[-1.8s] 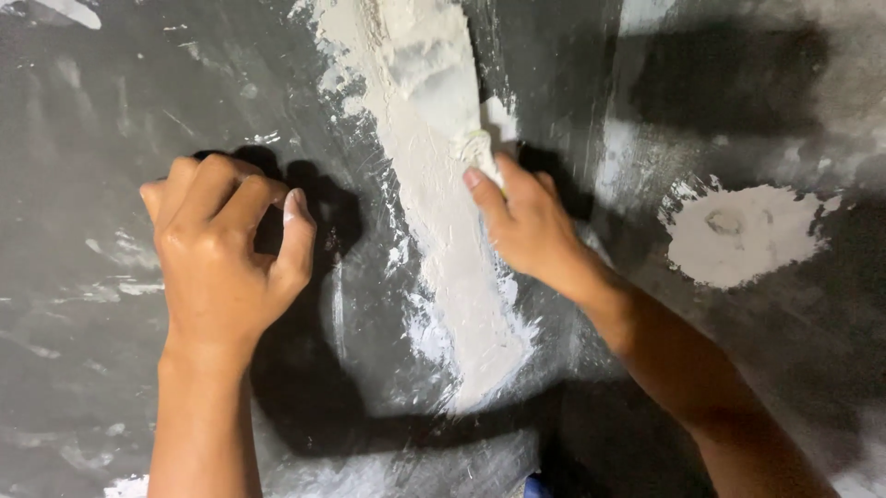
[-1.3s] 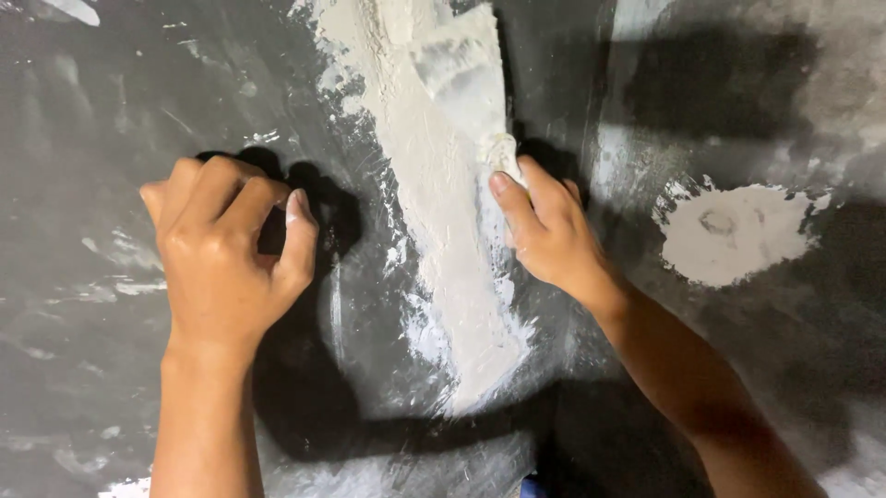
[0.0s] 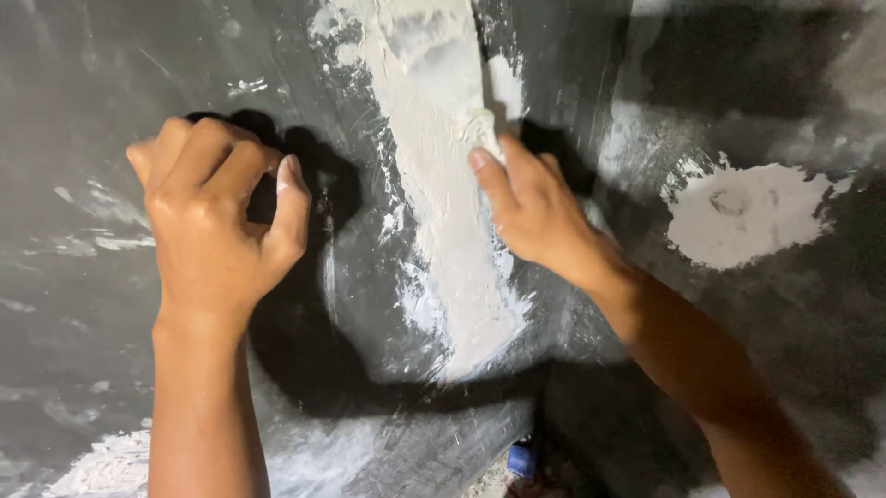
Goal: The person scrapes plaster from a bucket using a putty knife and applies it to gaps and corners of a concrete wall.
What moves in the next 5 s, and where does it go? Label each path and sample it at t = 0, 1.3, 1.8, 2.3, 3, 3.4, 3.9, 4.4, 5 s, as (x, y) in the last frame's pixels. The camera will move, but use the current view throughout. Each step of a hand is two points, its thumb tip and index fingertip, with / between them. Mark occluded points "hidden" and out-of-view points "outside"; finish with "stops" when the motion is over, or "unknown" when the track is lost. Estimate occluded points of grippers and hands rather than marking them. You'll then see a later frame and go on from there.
plaster-covered putty knife with yellow-accented handle: (457, 86) (474, 11) (543, 3) outside (468, 4) (547, 42) (466, 136) (458, 116) outside
left hand: (286, 168)/(277, 181) (291, 174)/(279, 182) (291, 173)/(278, 181) (288, 172)/(275, 189) (288, 174)/(276, 183) (294, 174)/(281, 190) (295, 178)/(285, 194) stops
right hand: (485, 159)/(490, 174) (521, 43)/(541, 53) (617, 20)/(620, 52) outside (538, 19)/(562, 55) (595, 97)/(576, 144) (491, 185)/(488, 201) (481, 162)/(485, 179) outside/(539, 23)

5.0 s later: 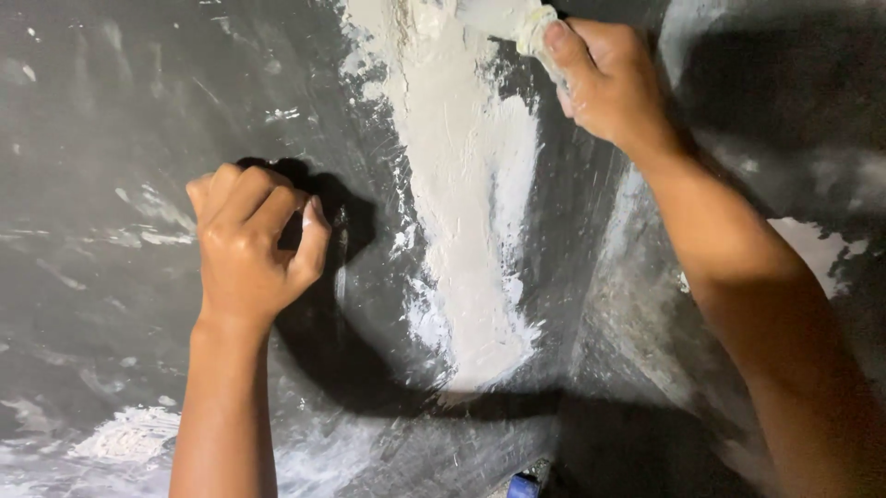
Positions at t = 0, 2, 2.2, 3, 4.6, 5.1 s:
plaster-covered putty knife with yellow-accented handle: (512, 18) hidden hidden outside hidden hidden
left hand: (314, 203)/(301, 212) (310, 206)/(302, 209) (310, 204)/(301, 209) (305, 209)/(296, 219) (269, 151)/(242, 158) (227, 61)/(210, 61)

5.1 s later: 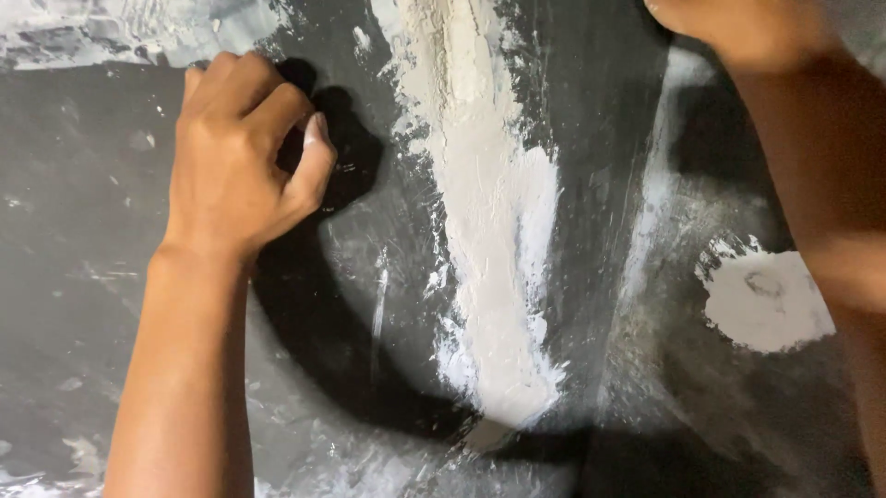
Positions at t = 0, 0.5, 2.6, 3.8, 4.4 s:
plaster-covered putty knife with yellow-accented handle: hidden hidden (551, 32) (532, 75) (565, 75)
left hand: (310, 127)/(297, 128) (298, 130)/(283, 142) (287, 146)/(272, 159) (289, 152)/(275, 166) (287, 156)/(265, 173)

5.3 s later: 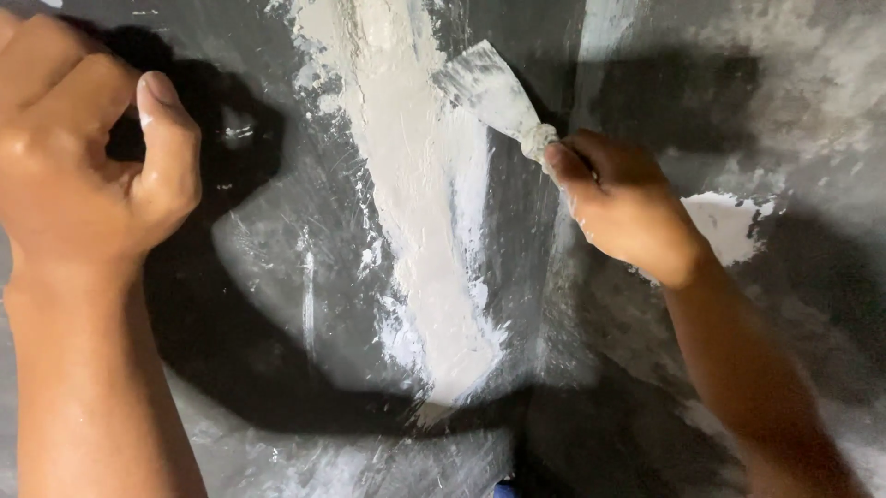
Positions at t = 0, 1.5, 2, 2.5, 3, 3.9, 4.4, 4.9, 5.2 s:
plaster-covered putty knife with yellow-accented handle: (509, 111) hidden hidden outside outside outside outside outside (447, 57)
left hand: (131, 109)/(125, 130) (166, 86)/(131, 132) (166, 89)/(135, 121) (166, 82)/(139, 112) (164, 86)/(132, 122) (154, 95)/(125, 128) (152, 95)/(116, 138) (145, 107)/(116, 133) (139, 119)/(107, 146)

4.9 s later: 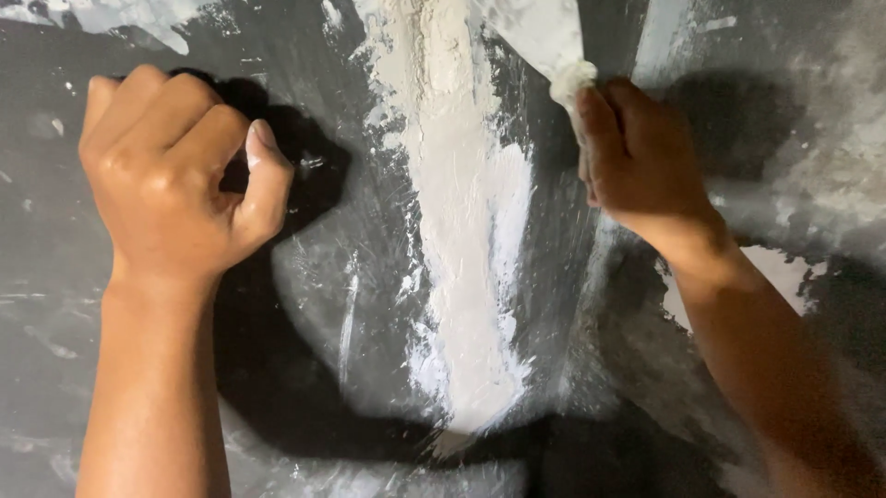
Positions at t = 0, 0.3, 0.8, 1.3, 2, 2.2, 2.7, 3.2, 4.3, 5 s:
plaster-covered putty knife with yellow-accented handle: (556, 53) (505, 113) (535, 54) (503, 55) (554, 77) (521, 82) (538, 108) (514, 93) (536, 137) (534, 149)
left hand: (247, 149)/(221, 170) (239, 159)/(211, 180) (239, 161)/(215, 178) (243, 149)/(212, 179) (237, 157)/(208, 182) (234, 155)/(201, 181) (235, 156)/(207, 179) (240, 159)/(217, 177) (242, 160)/(212, 182) (248, 154)/(210, 183)
right hand: (590, 102)/(577, 144) (528, 178)/(550, 161) (573, 71)/(596, 100) (546, 67)/(569, 88) (586, 125)/(586, 163) (545, 131)/(548, 164) (568, 158)/(563, 182) (548, 132)/(544, 146) (552, 197)/(544, 214) (543, 206)/(536, 225)

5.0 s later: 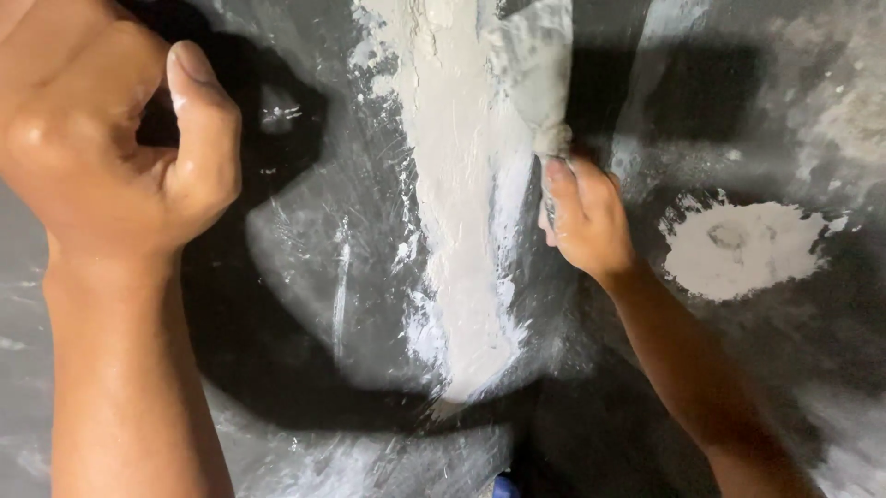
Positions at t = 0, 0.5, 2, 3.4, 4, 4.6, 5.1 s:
plaster-covered putty knife with yellow-accented handle: (543, 97) (508, 167) (838, 378) hidden hidden hidden hidden
left hand: (204, 98)/(160, 135) (204, 94)/(158, 135) (700, 335)/(711, 323) unknown
right hand: (551, 163)/(542, 185) (529, 223)/(525, 224) (872, 433)/outside unknown

